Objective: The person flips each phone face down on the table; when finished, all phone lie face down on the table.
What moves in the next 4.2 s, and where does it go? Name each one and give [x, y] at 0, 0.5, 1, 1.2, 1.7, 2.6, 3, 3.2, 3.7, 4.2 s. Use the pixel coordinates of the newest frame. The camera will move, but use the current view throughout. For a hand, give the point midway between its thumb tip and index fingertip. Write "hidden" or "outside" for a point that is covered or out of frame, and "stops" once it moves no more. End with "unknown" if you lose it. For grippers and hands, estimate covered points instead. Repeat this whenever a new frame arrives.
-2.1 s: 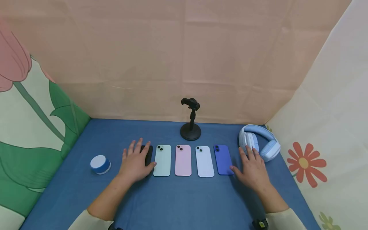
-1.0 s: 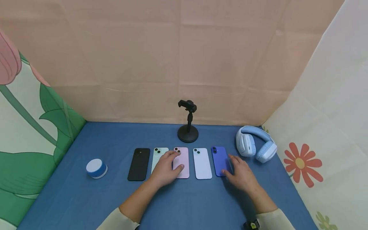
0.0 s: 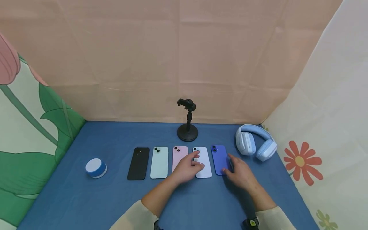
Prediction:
dark blue phone: [221, 160] [221, 160] [221, 160] [221, 160] [221, 160] [220, 157] [219, 156] [217, 156] [212, 157] [211, 157]
left hand: [199, 158] [209, 159] [214, 160] [215, 160] [215, 161] [214, 160] [214, 158] [214, 156] [209, 154] [207, 155]
right hand: [224, 161] [223, 161] [222, 161] [222, 160] [222, 160] [221, 156] [219, 155] [216, 155] [212, 155] [214, 158]

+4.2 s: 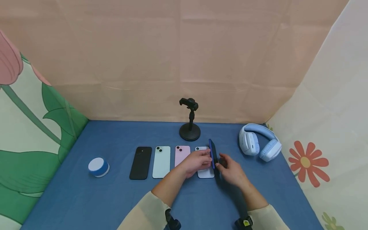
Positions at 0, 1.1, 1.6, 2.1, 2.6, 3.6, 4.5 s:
dark blue phone: [213, 157] [219, 158] [222, 160] stops
left hand: [209, 155] [214, 159] [216, 160] [217, 160] [217, 159] [209, 156] [198, 154]
right hand: [216, 158] [222, 159] [226, 159] [226, 159] [226, 160] [216, 158] [209, 158]

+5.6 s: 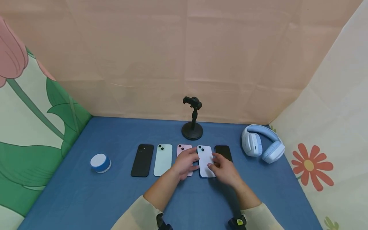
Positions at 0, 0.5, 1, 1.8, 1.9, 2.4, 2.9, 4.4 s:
right hand: [207, 159] [203, 160] [203, 158] [209, 157] [210, 157] [216, 158] [217, 161] [211, 160]

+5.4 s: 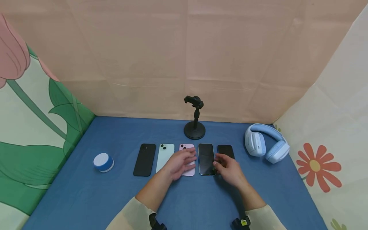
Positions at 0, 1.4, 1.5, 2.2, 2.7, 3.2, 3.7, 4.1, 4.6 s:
left hand: [191, 151] [178, 151] [177, 152] [176, 152] [177, 152] stops
right hand: [212, 159] [192, 160] [191, 160] [190, 160] [193, 157] [194, 155] [193, 153] [190, 153] [186, 154]

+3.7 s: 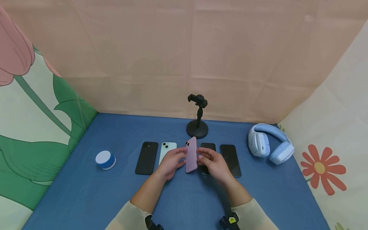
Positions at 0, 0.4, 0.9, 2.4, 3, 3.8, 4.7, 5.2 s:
left hand: [185, 151] [185, 150] [183, 150] [179, 154] [179, 153] [179, 155] [176, 155] [172, 151]
right hand: [196, 153] [193, 152] [189, 153] [192, 160] [193, 160] [193, 160] [191, 161] [185, 160]

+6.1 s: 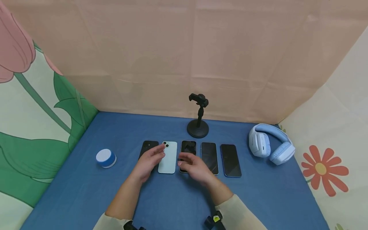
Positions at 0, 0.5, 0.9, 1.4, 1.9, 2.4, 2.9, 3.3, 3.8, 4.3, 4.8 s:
mint green phone: [168, 157] [168, 157] [167, 157] [167, 157] [167, 157] [168, 155] [168, 154] [170, 154] [172, 155] [175, 155] [177, 155]
left hand: [162, 149] [159, 149] [158, 150] [155, 148] [153, 146] [151, 144] unknown

